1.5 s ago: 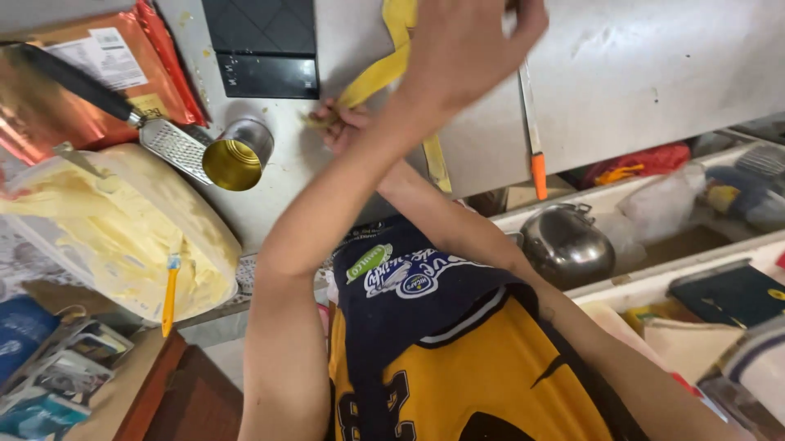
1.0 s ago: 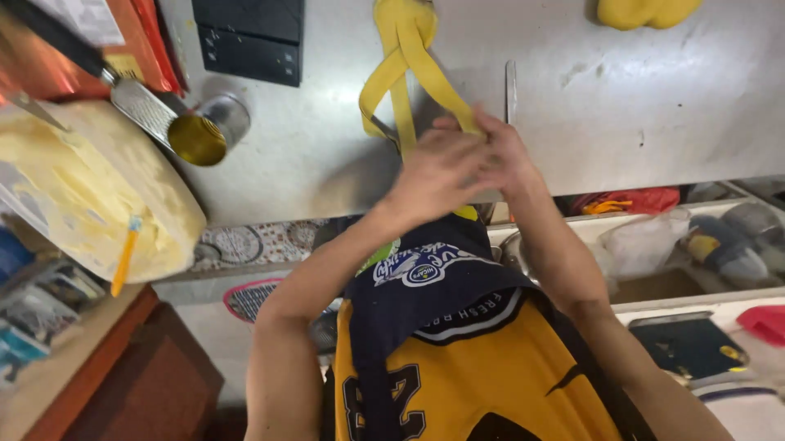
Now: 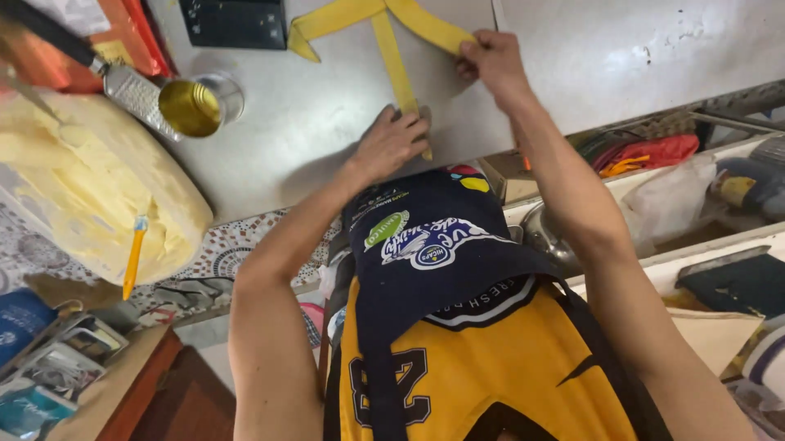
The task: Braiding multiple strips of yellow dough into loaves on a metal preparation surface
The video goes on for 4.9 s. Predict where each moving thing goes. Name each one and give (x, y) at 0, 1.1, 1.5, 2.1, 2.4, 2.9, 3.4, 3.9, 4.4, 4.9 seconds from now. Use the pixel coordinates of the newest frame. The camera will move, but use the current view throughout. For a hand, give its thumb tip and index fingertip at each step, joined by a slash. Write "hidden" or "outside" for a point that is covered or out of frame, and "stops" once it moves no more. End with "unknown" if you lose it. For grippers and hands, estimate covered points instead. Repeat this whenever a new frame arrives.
braided yellow dough: (386, 17) outside outside (384, 4) (384, 2) (387, 16) (384, 5) (385, 39) (387, 44) (386, 35)
left hand: (414, 150)/(424, 145) (303, 22)/(307, 20) (351, 55)/(349, 54) (407, 101)/(407, 100) (408, 93)/(410, 99) (449, 51)/(448, 64) (328, 47)/(318, 41) (374, 99)/(366, 88) (385, 110)/(386, 102) (381, 118)/(383, 105)
right hand: (463, 43)/(460, 53) (396, 30)/(376, 32) (356, 13)/(347, 0) (402, 63)/(389, 45) outside (364, 111)/(364, 98) (384, 70)/(367, 62) (325, 66)/(320, 63) (449, 74)/(447, 66) (430, 96)/(431, 88)

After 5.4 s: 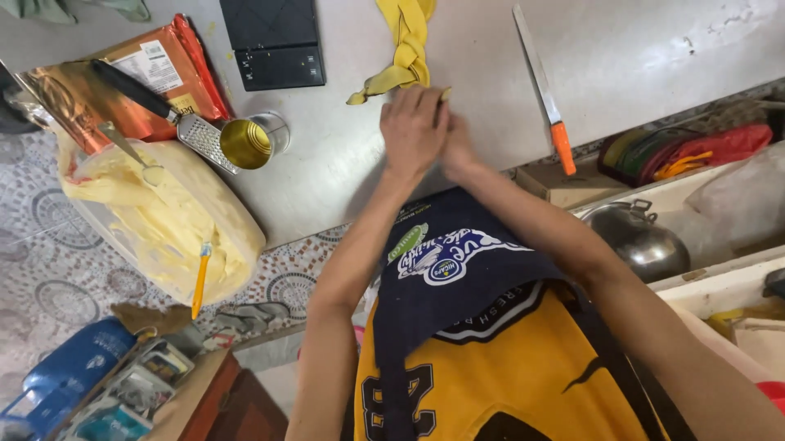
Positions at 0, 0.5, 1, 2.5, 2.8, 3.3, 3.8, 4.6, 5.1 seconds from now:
braided yellow dough: (408, 47) (408, 54) (406, 42) (404, 63) (403, 53) (405, 73) (402, 46) (402, 26) (400, 40)
left hand: (442, 95)/(439, 91) (363, 94)/(369, 69) (373, 94)/(369, 89) (372, 112)/(378, 93) (401, 122)/(398, 120) (400, 127)/(396, 121) (376, 66)/(370, 49) outside outside
right hand: (429, 123)/(429, 112) (401, 127)/(390, 119) (408, 83)/(406, 85) (409, 119)/(399, 116) (403, 112)/(402, 99) (430, 111)/(428, 107) (441, 56)/(440, 38) outside outside

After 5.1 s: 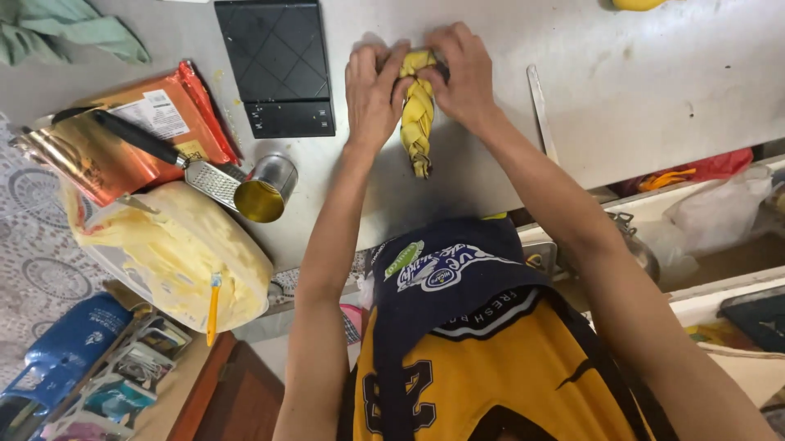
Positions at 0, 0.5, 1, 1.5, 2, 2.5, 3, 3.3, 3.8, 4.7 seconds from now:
braided yellow dough: (417, 110) (417, 108) (414, 108) (413, 120) (419, 154) (420, 166) (422, 187) (405, 197) (450, 210) hidden
left hand: (414, 73)/(404, 39) (409, 79)/(404, 67) (407, 92)/(406, 70) (415, 119)/(403, 84) (415, 153)/(409, 119) (421, 182)/(421, 154) (422, 194)/(401, 153) (368, 260)/(358, 239) (366, 269)/(369, 253) (346, 276)/(347, 259)
right hand: (423, 69)/(425, 44) (431, 77)/(431, 55) (418, 86)/(422, 66) (420, 131)/(422, 87) (417, 163)/(419, 126) (422, 197)/(420, 155) (409, 215)/(423, 165) (374, 205)/(388, 160) (434, 229)/(455, 192) (411, 140)/(446, 87)

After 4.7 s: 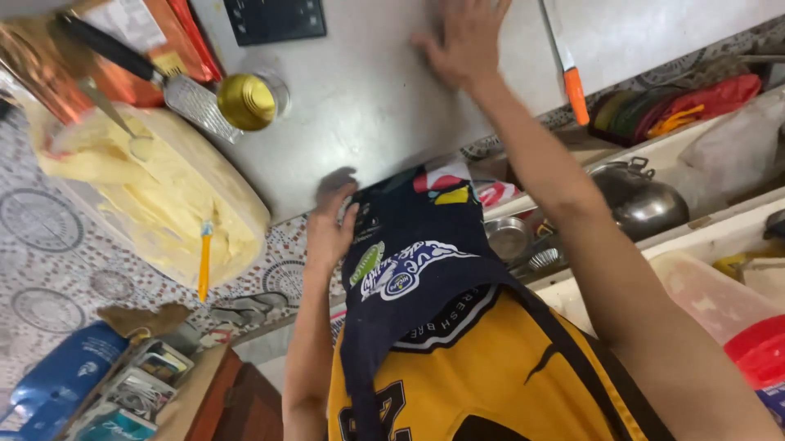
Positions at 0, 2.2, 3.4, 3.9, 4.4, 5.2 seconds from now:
flat yellow dough sheet with dark filling: hidden (502, 27) outside outside stops
long knife with orange handle: (561, 42) (561, 42) (561, 42) (561, 42) (538, 36) outside
left hand: (356, 205)/(355, 186) (515, 89)/(506, 69) (529, 59)/(509, 17) outside unknown
right hand: (412, 34)/outside outside unknown

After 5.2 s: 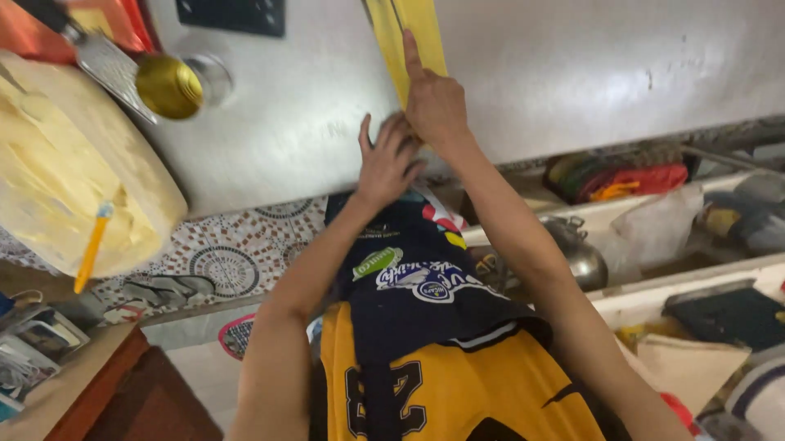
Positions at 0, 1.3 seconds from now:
long knife with orange handle: (399, 22) (448, 118)
left hand: (422, 165)/(422, 139) (445, 154)/(427, 133)
right hand: (424, 94)/(413, 39) (461, 174)/(460, 134)

